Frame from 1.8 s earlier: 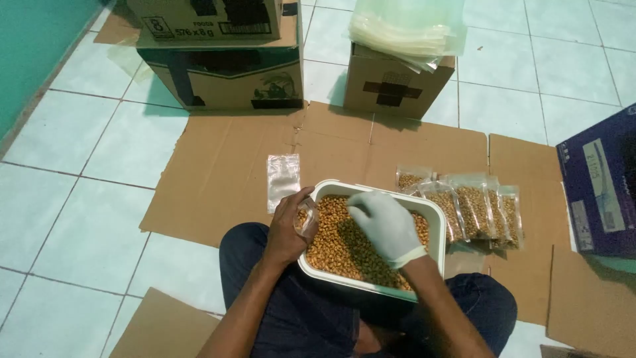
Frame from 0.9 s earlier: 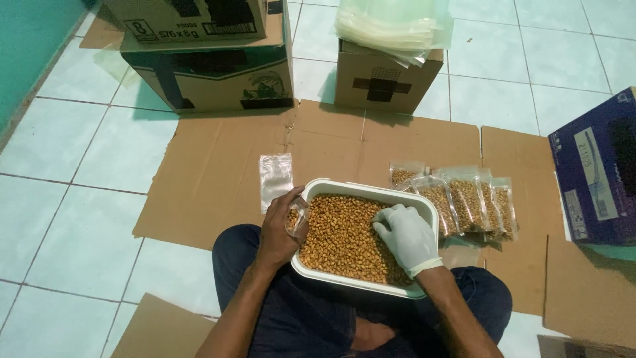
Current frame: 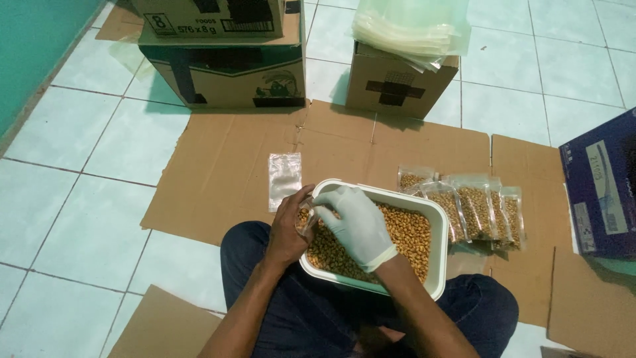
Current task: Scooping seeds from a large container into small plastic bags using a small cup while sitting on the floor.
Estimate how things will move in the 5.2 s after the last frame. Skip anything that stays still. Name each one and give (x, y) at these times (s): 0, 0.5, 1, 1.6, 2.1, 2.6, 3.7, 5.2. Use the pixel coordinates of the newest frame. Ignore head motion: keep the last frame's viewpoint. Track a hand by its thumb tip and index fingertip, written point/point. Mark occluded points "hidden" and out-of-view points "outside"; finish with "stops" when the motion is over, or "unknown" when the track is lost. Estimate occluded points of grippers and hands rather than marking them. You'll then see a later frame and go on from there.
right hand: (318, 208)/(316, 203) (378, 234)/(383, 224) (379, 235)/(382, 235) (380, 235)/(382, 236) (357, 217)/(359, 212) (310, 216)/(313, 213) (378, 238)/(382, 236) (357, 214)/(358, 209)

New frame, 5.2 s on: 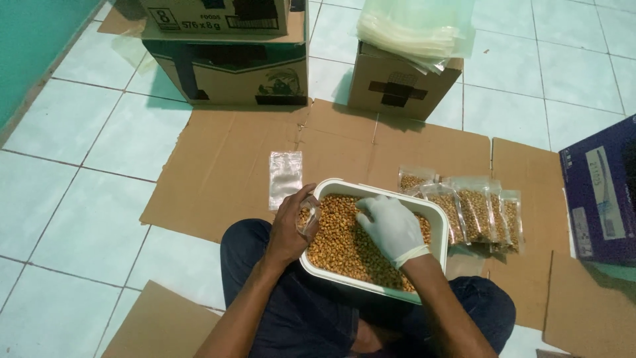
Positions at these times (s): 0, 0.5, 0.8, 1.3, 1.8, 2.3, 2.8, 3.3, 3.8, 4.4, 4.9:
right hand: (361, 214)/(361, 209) (374, 227)/(376, 226) (374, 222)/(375, 220) (311, 211)/(310, 201) (333, 207)/(330, 201) (357, 227)/(361, 219) (360, 226)/(364, 224) (361, 216)/(362, 216) (312, 210)/(312, 206) (361, 231)/(364, 220) (364, 221)/(366, 220)

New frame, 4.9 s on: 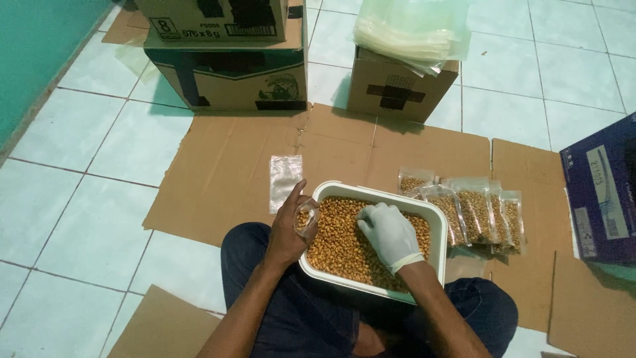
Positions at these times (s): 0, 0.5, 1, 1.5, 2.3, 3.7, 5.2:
right hand: (362, 222)/(364, 222) (312, 215)/(316, 212) (332, 208)/(332, 203) (351, 226)/(354, 222) (311, 211)/(312, 207) (379, 235)/(381, 237) (375, 236)/(376, 232)

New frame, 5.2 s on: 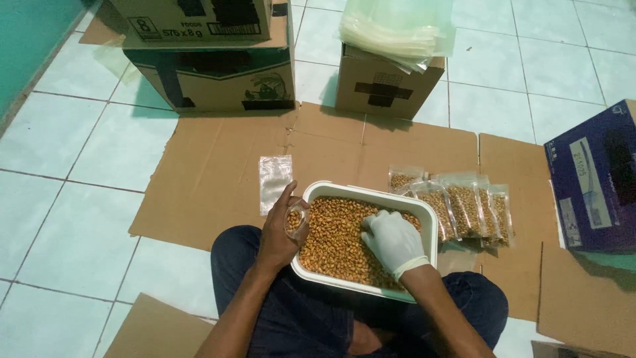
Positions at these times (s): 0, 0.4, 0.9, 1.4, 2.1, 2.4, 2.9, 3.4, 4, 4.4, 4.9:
small clear plastic bag of seeds: (295, 218) (296, 218) (295, 219) (297, 219) (296, 219) (295, 219) (297, 219) (297, 220) (286, 215) (283, 207) (351, 224)
left hand: (304, 222)/(293, 183) (305, 223)/(294, 183) (306, 221)/(293, 183) (307, 221)/(295, 183) (308, 224)/(295, 183) (305, 221)/(293, 182) (307, 221)/(295, 182) (307, 219)/(295, 183) (299, 214)/(283, 177) (291, 185)/(313, 169) (365, 186)/(377, 151)
right hand: (367, 235)/(368, 231) (367, 239)/(370, 236) (368, 241)/(371, 238) (361, 221)/(364, 220) (307, 211)/(308, 202) (350, 219)/(350, 213) (353, 229)/(355, 229) (328, 214)/(328, 209) (320, 208)/(317, 201) (356, 209)/(354, 192) (362, 193)/(362, 186)

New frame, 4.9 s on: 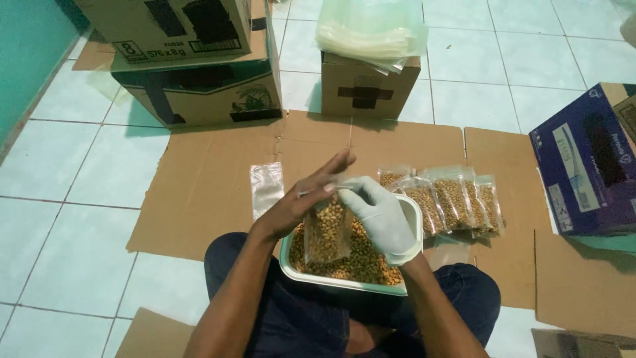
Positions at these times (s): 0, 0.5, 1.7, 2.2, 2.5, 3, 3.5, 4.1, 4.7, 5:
small clear plastic bag of seeds: (327, 225) (343, 210) (349, 208) (351, 209) (345, 204) (340, 204) (346, 209) (364, 203) (382, 200) (455, 165)
left hand: (336, 187)/(347, 152) (341, 179)/(345, 179) (339, 170)/(345, 184) (338, 174)/(347, 188) (321, 172)/(336, 181) (341, 176)/(348, 185) (325, 174)/(334, 208) (334, 209)/(332, 183) stops
right hand: (336, 194)/(337, 187) (358, 184)/(360, 188) (354, 183)/(356, 176) (357, 181)/(358, 177) (339, 189)/(356, 175) (329, 207)/(358, 183) (332, 221)/(359, 183) (351, 216)/(380, 180) (367, 211)/(397, 174) (439, 182)/(477, 141)

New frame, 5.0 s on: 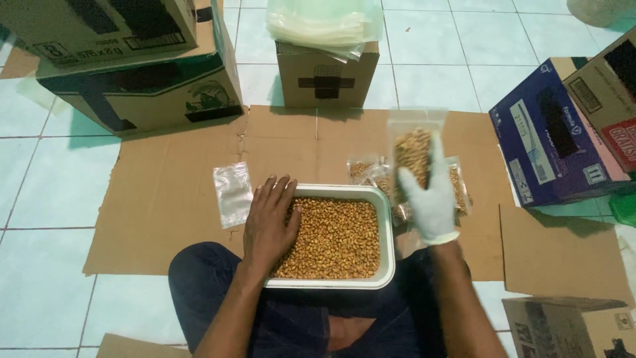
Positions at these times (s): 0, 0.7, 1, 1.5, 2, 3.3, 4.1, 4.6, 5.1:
small clear plastic bag of seeds: (415, 157) (425, 173) (423, 177) (423, 178) (422, 178) (424, 187) stops
left hand: (298, 209)/(294, 183) (300, 209)/(296, 183) (300, 210)/(296, 184) (299, 210)/(295, 183) (299, 209)/(295, 184) (298, 209)/(294, 184) (295, 211)/(291, 185) (297, 212)/(292, 186) (252, 177)/(249, 158)
right hand: (401, 176)/(436, 131) (416, 180)/(436, 155) (413, 186)/(433, 160) (410, 180)/(434, 160) (408, 176)/(432, 154) (314, 199)/(318, 182) stops

